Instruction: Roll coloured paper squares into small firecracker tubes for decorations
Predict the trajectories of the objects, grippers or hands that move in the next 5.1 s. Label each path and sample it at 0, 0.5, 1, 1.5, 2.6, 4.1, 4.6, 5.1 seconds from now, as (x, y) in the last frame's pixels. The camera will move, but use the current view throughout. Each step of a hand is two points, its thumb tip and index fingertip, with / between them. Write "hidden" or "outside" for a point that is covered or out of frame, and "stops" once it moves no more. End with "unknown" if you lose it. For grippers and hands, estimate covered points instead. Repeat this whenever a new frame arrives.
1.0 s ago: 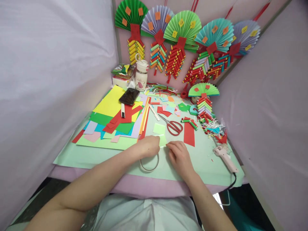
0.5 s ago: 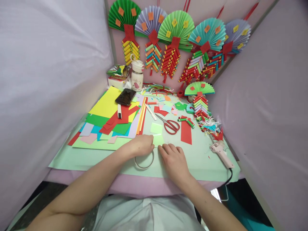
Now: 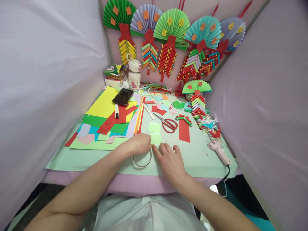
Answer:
roll of double-sided tape: (142, 157) (142, 157) (142, 157) (142, 156) (142, 155) (143, 135) stops
red-handled scissors: (165, 123) (165, 122) (177, 142) (172, 155) (169, 154) (167, 125) stops
light green paper square: (156, 139) (157, 139) (157, 139) (157, 139) (157, 139) (156, 140) (156, 141) (158, 151)
left hand: (149, 144)/(148, 147) (149, 145)/(148, 148) (149, 145)/(148, 148) (150, 144)/(147, 147) (151, 142)/(148, 146) (149, 123)/(147, 125) stops
right hand: (162, 155)/(154, 145) (169, 127)/(169, 123) (180, 147)/(181, 144) (176, 159)/(174, 153) (173, 158)/(171, 153) (161, 143)/(159, 140) (156, 157)/(153, 151) (166, 156)/(163, 157)

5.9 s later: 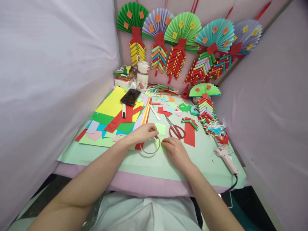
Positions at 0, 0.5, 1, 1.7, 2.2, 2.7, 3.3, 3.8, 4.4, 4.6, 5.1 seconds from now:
roll of double-sided tape: (150, 144) (154, 148) (151, 149) (151, 150) (150, 149) (151, 149) (151, 149) (152, 150) (149, 151) stops
left hand: (159, 133)/(157, 134) (162, 138)/(161, 139) (159, 136)/(155, 140) (157, 137)/(154, 139) (158, 137)/(154, 140) (157, 137)/(154, 140) (157, 139)/(154, 139) (157, 139)/(153, 142) (154, 140)/(152, 143) (153, 140)/(153, 142) (153, 140)/(153, 140)
right hand: (169, 146)/(161, 144) (167, 137)/(167, 141) (168, 137)/(167, 139) (168, 138)/(168, 141) (168, 138)/(169, 141) (168, 139)/(169, 142) (169, 139)/(170, 141) (167, 143)/(163, 143) (165, 146)/(159, 140) (165, 147)/(158, 140) (176, 131)/(177, 129)

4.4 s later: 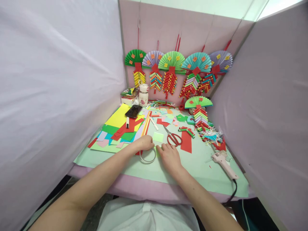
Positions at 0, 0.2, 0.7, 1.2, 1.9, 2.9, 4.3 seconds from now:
roll of double-sided tape: (148, 155) (148, 154) (147, 154) (148, 154) (147, 155) (142, 142) (136, 129)
red-handled scissors: (171, 136) (171, 136) (170, 135) (173, 150) (168, 154) (178, 145) (175, 126)
left hand: (152, 145)/(151, 149) (152, 146)/(152, 147) (151, 145)/(152, 146) (152, 145)/(152, 146) (153, 145)/(152, 146) (148, 134)/(147, 134) (162, 140)/(161, 140)
right hand: (163, 151)/(157, 146) (162, 152)/(156, 146) (172, 138)/(174, 136) (175, 154)/(176, 152) (170, 157)/(170, 154) (179, 150)/(179, 147) (162, 141)/(164, 143)

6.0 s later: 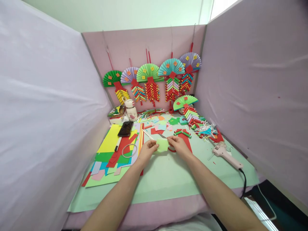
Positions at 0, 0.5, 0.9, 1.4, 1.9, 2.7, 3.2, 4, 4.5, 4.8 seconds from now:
light green paper square: (162, 145) (158, 149) (161, 152) (160, 151) stops
left hand: (159, 143)/(157, 143) (163, 150)/(164, 148) (158, 143)/(158, 146) (160, 145)/(159, 145) (160, 144)/(159, 147) (160, 145)/(158, 147) (161, 147)/(162, 147) stops
right hand: (168, 138)/(166, 140) (164, 145)/(163, 147) (163, 144)/(164, 145) (164, 143)/(164, 142) (164, 143)/(164, 140) (165, 143)/(165, 143) (162, 145)/(162, 146) (163, 145)/(162, 146) (163, 146)/(162, 146) (164, 144)/(162, 142)

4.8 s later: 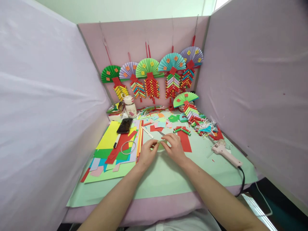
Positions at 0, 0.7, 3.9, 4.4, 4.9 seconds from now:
light green paper square: (160, 146) (162, 157) hidden (160, 160) (160, 159)
small yellow paper roll: hidden hidden hidden (162, 111) (156, 124)
left hand: (158, 144)/(160, 143) (151, 136)/(151, 141) (173, 112)/(173, 112) (165, 108)/(164, 110) (158, 125)/(156, 124)
right hand: (162, 142)/(161, 139) (162, 149)/(161, 152) unknown

